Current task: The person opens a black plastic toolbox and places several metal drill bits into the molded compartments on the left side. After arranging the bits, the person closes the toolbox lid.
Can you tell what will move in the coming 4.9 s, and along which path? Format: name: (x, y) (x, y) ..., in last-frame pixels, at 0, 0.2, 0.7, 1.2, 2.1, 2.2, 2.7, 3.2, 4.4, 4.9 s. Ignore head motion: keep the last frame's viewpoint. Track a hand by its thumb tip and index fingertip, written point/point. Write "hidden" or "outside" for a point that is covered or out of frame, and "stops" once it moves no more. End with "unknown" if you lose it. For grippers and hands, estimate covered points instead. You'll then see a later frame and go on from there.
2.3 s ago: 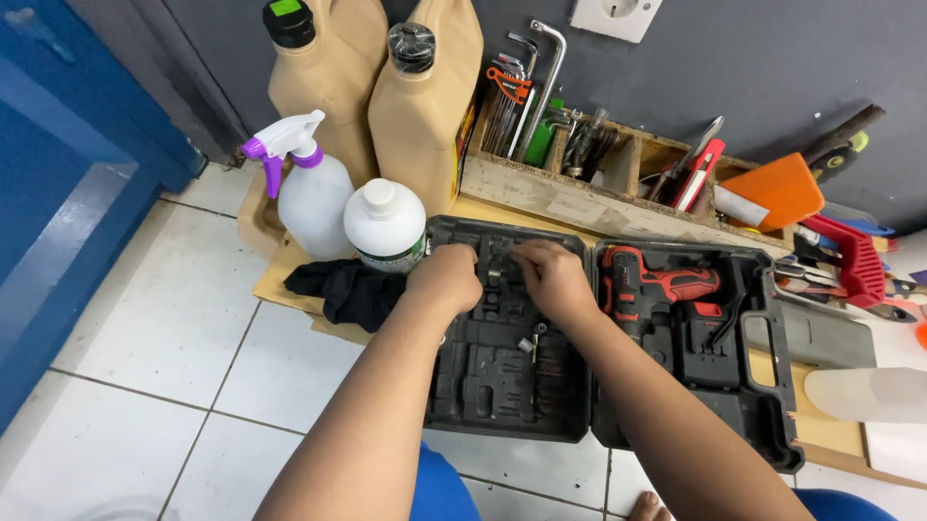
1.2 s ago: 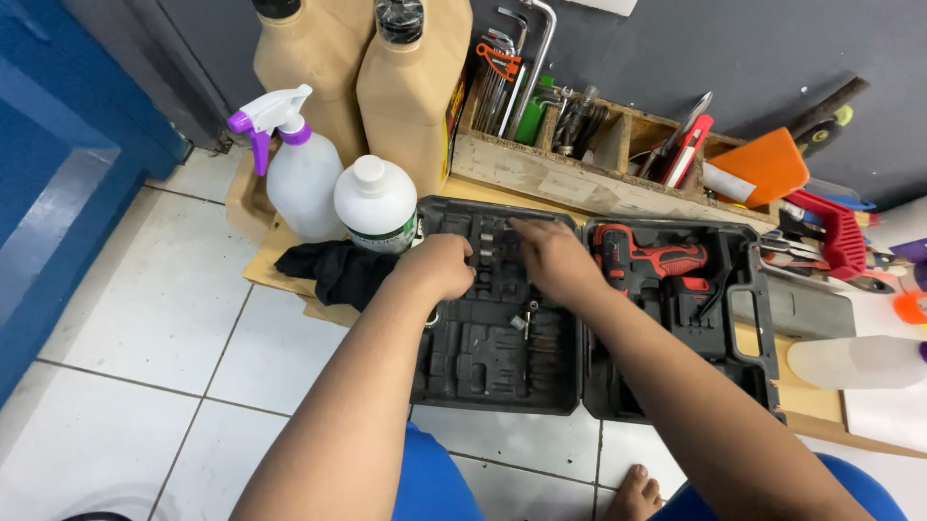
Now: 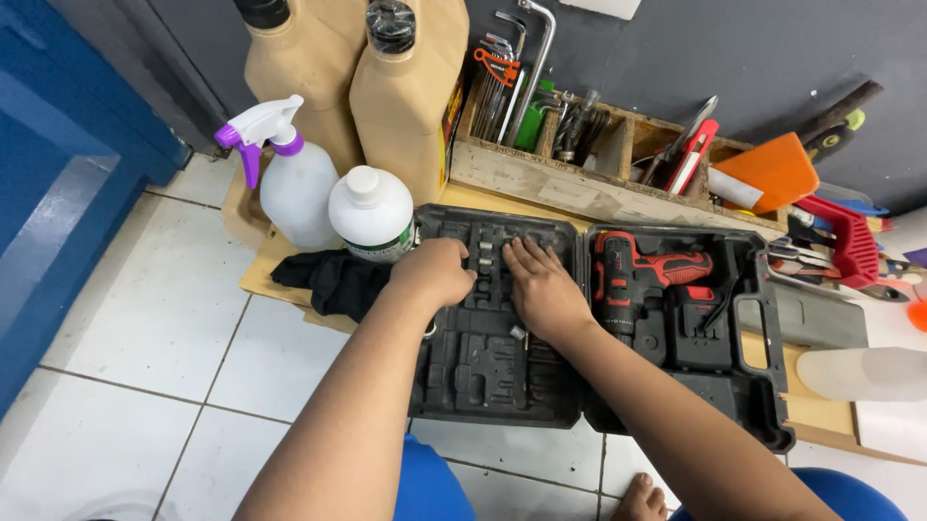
small silver socket: (536, 283) (535, 283) (531, 282) (508, 270) stops
small silver socket: (533, 315) (533, 315) (533, 315) (531, 316) (527, 318) (524, 311) (506, 293) hidden (482, 277) (481, 292)
left hand: (470, 266)/(461, 251) (472, 271)/(462, 253) (486, 287)/(480, 265) (483, 292)/(475, 269) (486, 296)/(479, 274) (486, 297)/(480, 275) (483, 295)/(476, 273) (484, 291)/(477, 268) (477, 276)/(466, 259) (472, 279)/(462, 261)
right hand: (517, 280)/(505, 249) (520, 277)/(505, 249) (536, 291)/(533, 274) (518, 279)/(505, 271) (530, 319)/(528, 315) (526, 311)/(525, 307) (522, 302)/(506, 296) (520, 298)/(509, 297) (486, 288)/(480, 277) (487, 300)/(482, 297)

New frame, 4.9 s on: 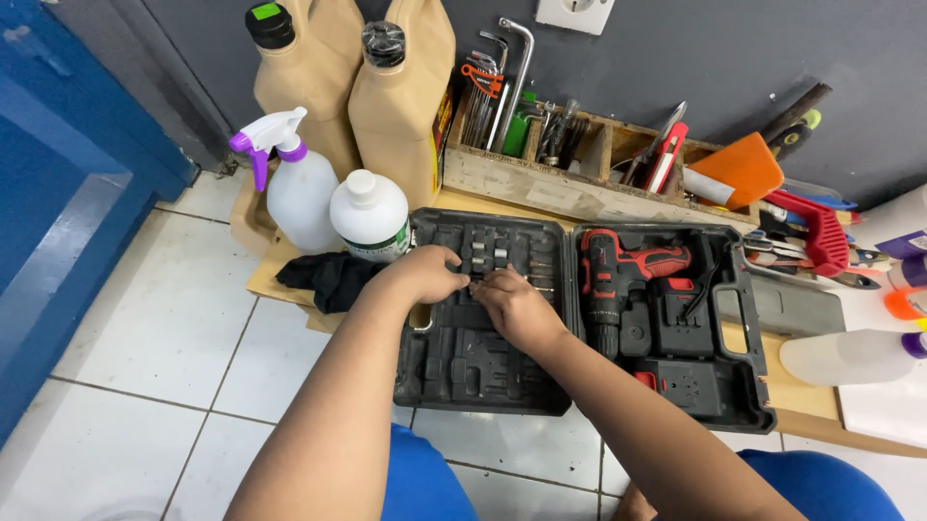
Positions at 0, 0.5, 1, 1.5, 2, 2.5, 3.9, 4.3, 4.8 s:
small silver socket: hidden hidden (522, 286) (497, 278) (471, 270) hidden (477, 276) stops
small silver socket: (509, 327) (509, 327) (509, 327) (509, 327) (509, 327) hidden (499, 292) stops
thin metal drill bit: (517, 331) (517, 331) (517, 331) (517, 331) (517, 331) (517, 331) (517, 331) (514, 333) (534, 244)
right hand: (479, 296)/(475, 293) (477, 312)/(473, 296) (522, 300)/(521, 280) (523, 285)/(520, 279) (474, 272)/(473, 265) (471, 284)/(474, 280) (508, 312)/(501, 297) (515, 343)/(511, 324) (548, 254)/(530, 248)

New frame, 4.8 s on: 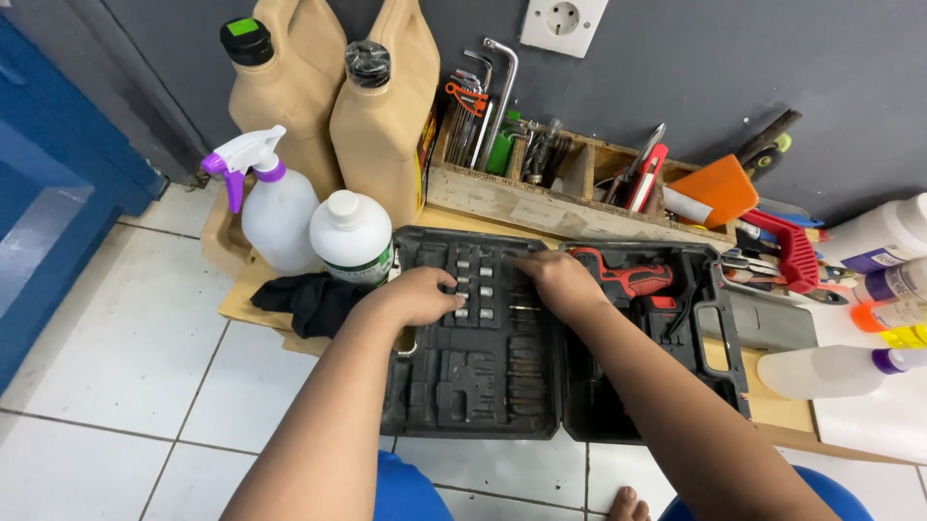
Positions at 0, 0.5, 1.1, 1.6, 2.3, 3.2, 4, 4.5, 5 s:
black plastic toolbox: (559, 336) (559, 336) (559, 336) (558, 337) (570, 341) (559, 329) (567, 355) (554, 330) (543, 324)
small silver socket: (485, 271) (485, 271) (485, 271) (485, 271) (489, 277) (504, 247) hidden hidden hidden
small silver socket: (485, 291) (485, 291) (485, 291) (485, 291) (491, 298) (502, 267) hidden hidden hidden
small silver socket: (461, 313) (461, 313) (461, 313) (461, 313) (466, 319) (476, 278) hidden hidden hidden
small silver socket: (462, 295) (462, 295) (462, 295) (462, 295) (467, 303) (481, 261) hidden hidden hidden
small silver socket: (485, 314) (485, 314) (485, 314) (485, 314) (493, 320) (498, 290) hidden hidden hidden
thin metal drill bit: (519, 262) (522, 267) (526, 272) (526, 272) (532, 279) (537, 265) hidden hidden hidden
left hand: (461, 298)/(449, 284) (463, 297)/(450, 285) (439, 307)/(419, 298) (414, 349)/(377, 332) (424, 356)/(392, 353) (448, 295)/(421, 284) (561, 322)/(557, 293) (533, 392)/(565, 381) (518, 416)/(541, 402)
right hand: (533, 272)/(515, 266) (528, 299)/(515, 271) (547, 310)/(542, 278) (716, 370)/(725, 389) (752, 365)/(749, 355) (716, 384)/(714, 383) (571, 459)/(561, 448) (531, 450)/(516, 442) (521, 447)/(498, 435)

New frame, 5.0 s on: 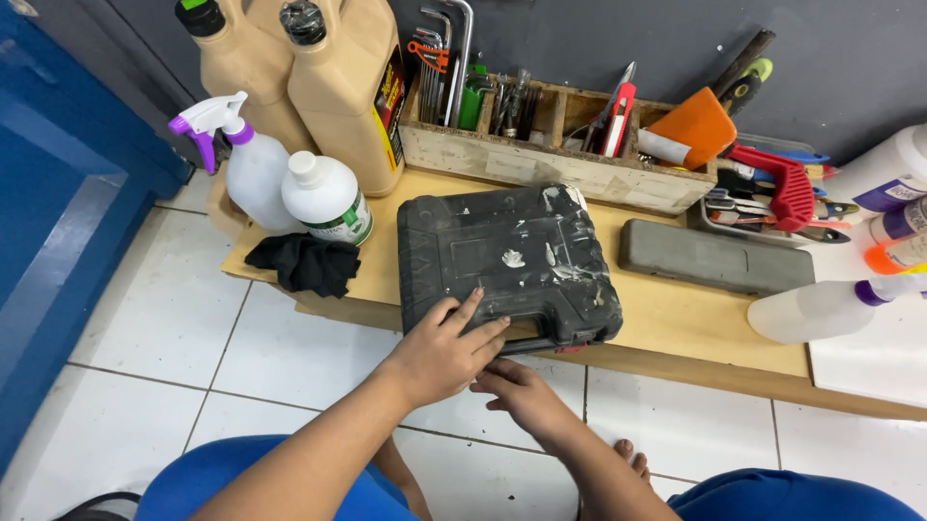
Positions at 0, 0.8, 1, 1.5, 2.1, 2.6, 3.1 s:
black plastic toolbox: (504, 268) (513, 270) (532, 267) (537, 257) stops
left hand: (480, 352)/(502, 339) (464, 282)/(415, 264) (472, 275)/(430, 252) (474, 266)/(443, 235) (450, 324)/(487, 292) (459, 340)/(483, 295) (464, 329)/(478, 293)
right hand: (479, 379)/(464, 372) (592, 299)/(615, 286) (612, 309)/(636, 286) (610, 314)/(620, 279) (592, 345)/(586, 310) (592, 380)/(588, 313) (596, 351)/(597, 314)

